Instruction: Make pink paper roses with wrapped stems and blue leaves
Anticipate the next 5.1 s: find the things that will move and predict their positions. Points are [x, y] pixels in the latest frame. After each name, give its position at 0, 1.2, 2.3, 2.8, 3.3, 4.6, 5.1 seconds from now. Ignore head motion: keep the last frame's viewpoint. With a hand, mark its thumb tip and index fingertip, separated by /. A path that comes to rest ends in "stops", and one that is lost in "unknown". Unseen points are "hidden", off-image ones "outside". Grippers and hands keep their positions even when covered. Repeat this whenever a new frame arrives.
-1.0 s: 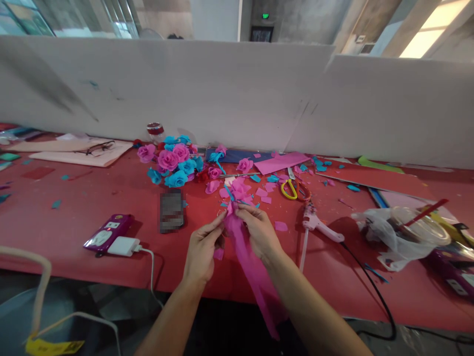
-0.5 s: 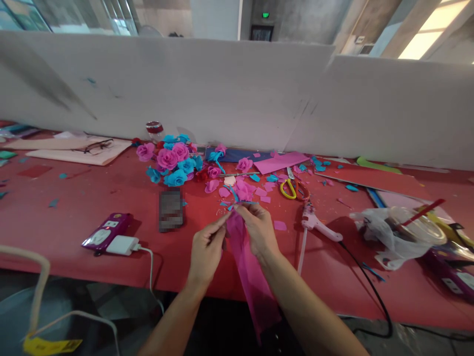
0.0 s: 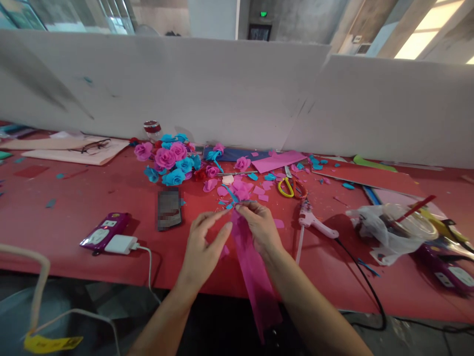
pink paper rose with blue leaves and wire stem: [237, 194] [236, 201] [242, 204] [251, 209] [248, 216] stops
long pink crepe paper strip: [255, 275] [267, 271] [270, 286] [279, 293] [285, 297] stops
pink hot glue gun: [311, 219] [311, 219] [311, 219] [311, 219] [308, 218] [268, 233] [266, 230]
left hand: [229, 223]/[229, 209] [238, 215]/[236, 215] [242, 215]/[238, 217] [255, 229]/[252, 226] [245, 237]/[243, 232] [241, 260]/[244, 244] [241, 261]/[244, 244]
right hand: [236, 206]/[236, 205] [236, 223]/[236, 220] [241, 239]/[241, 231] [305, 249]/[301, 246] [317, 230]/[314, 216] [266, 245]/[254, 232] [264, 241]/[254, 229]

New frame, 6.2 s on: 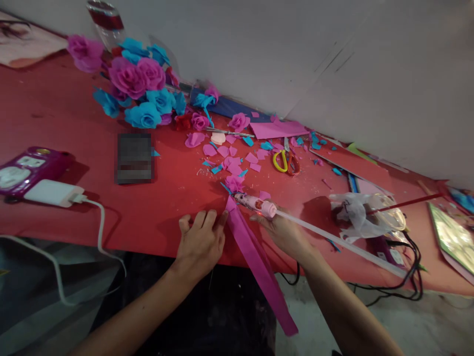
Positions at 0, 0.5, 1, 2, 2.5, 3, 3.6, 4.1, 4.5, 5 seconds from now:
pink paper rose with blue leaves and wire stem: [233, 186] [234, 186] [234, 186] [233, 186] [234, 186] [234, 186] [235, 183] [237, 182] [246, 185] [249, 174]
long pink crepe paper strip: [261, 267] [261, 266] [260, 265] [261, 265] [261, 267] [261, 266] [258, 263] [250, 258] [252, 265] [250, 260]
pink hot glue gun: [259, 206] [258, 208] [261, 208] [261, 210] [258, 214] [257, 222] [291, 193] [296, 197] stops
left hand: [220, 230]/[227, 211] [219, 229]/[227, 210] [219, 228]/[227, 209] [219, 229]/[227, 210] [220, 229]/[225, 214] [220, 229]/[225, 215] [220, 225]/[224, 213] [219, 221]/[221, 211] [220, 212]/[225, 209] [230, 210]/[230, 204]
right hand: [252, 214]/[245, 203] [253, 218]/[250, 214] [254, 217]/[251, 211] [255, 218]/[248, 209] [252, 223]/[248, 219] [250, 230]/[248, 226] [284, 207]/[277, 194] [240, 202]/[239, 204] [240, 202]/[236, 203] [247, 198]/[247, 198]

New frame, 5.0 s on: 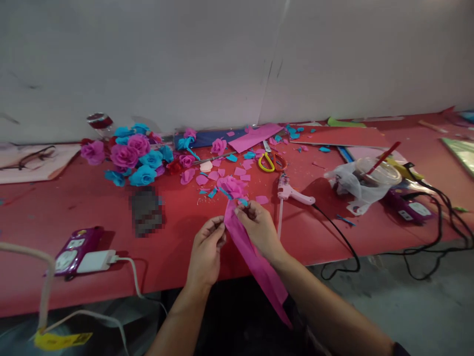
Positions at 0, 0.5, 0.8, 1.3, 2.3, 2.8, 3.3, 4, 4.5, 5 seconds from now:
left hand: [227, 226]/[227, 220] [230, 224]/[229, 224] [230, 224]/[231, 223] [230, 226]/[228, 220] [228, 235]/[231, 217] [232, 237]/[234, 221] [237, 222]/[238, 214] [234, 220]/[234, 217] [237, 220]/[236, 217] [236, 221]/[238, 214]

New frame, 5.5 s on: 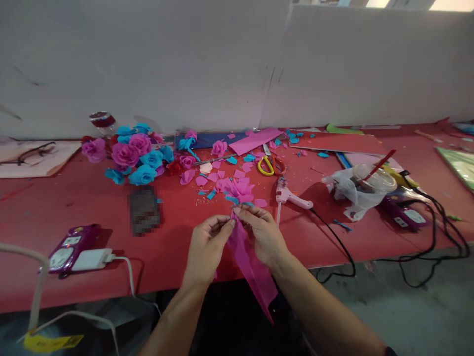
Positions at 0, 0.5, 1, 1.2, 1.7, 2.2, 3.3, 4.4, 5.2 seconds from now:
pink paper rose with blue leaves and wire stem: [239, 193] [241, 192] [243, 187] [241, 188] [240, 191] [244, 181] [199, 183] [133, 109] [210, 195]
long pink crepe paper strip: [253, 269] [252, 270] [247, 258] [254, 272] [247, 281] [241, 269] [223, 262] [216, 239] [248, 267]
left hand: [235, 222]/[237, 216] [235, 225]/[238, 222] [241, 223]/[245, 219] [241, 223]/[244, 219] [235, 229]/[239, 229] [236, 216]/[242, 215] [222, 206]/[217, 207] [161, 178]/[160, 177] [218, 221]/[220, 219]
right hand: [236, 209]/[238, 209] [238, 207]/[240, 212] [242, 202]/[243, 207] [242, 205]/[240, 208] [238, 209]/[236, 211] [245, 200]/[245, 202] [233, 214]/[229, 214] [182, 199]/[180, 175] [219, 229]/[227, 235]

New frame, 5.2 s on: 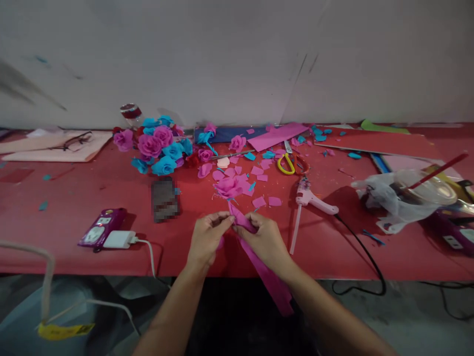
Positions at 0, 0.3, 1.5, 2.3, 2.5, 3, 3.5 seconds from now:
pink paper rose with blue leaves and wire stem: [228, 191] [226, 193] [229, 193] [244, 188] [250, 188] [257, 192] [252, 192]
long pink crepe paper strip: [264, 269] [262, 266] [268, 261] [272, 270] [269, 275] [257, 268] [250, 269]
left hand: [235, 218]/[237, 216] [236, 218]/[238, 214] [240, 215]/[240, 213] [247, 215]/[241, 204] [247, 213]/[244, 207] [244, 212]/[245, 215] [239, 212]/[241, 215]
right hand: [236, 226]/[244, 233] [239, 226]/[240, 234] [239, 223]/[247, 232] [243, 222]/[245, 226] [245, 217]/[245, 222] [258, 236]/[257, 247] [315, 205]/[310, 189]

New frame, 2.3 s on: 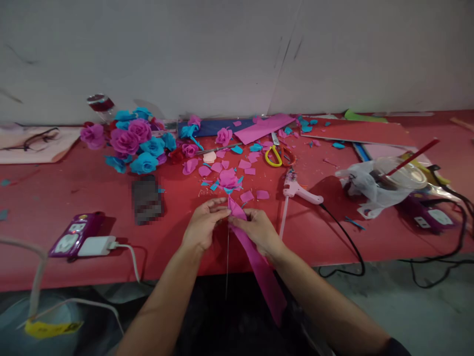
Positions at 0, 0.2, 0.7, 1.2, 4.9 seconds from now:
pink paper rose with blue leaves and wire stem: [229, 183] [235, 182] [243, 186] [239, 186] hidden
long pink crepe paper strip: [258, 264] [255, 269] [244, 263] [238, 264] hidden
pink hot glue gun: [296, 189] [296, 189] [296, 189] [293, 187] [241, 209]
left hand: [233, 211]/[228, 200] [233, 208]/[230, 202] [230, 207]/[232, 210] [226, 208]/[228, 210] unknown
right hand: [228, 218]/[232, 222] [230, 213]/[232, 218] [244, 231]/[244, 241] [301, 196]/[296, 180] [244, 214]/[257, 234]

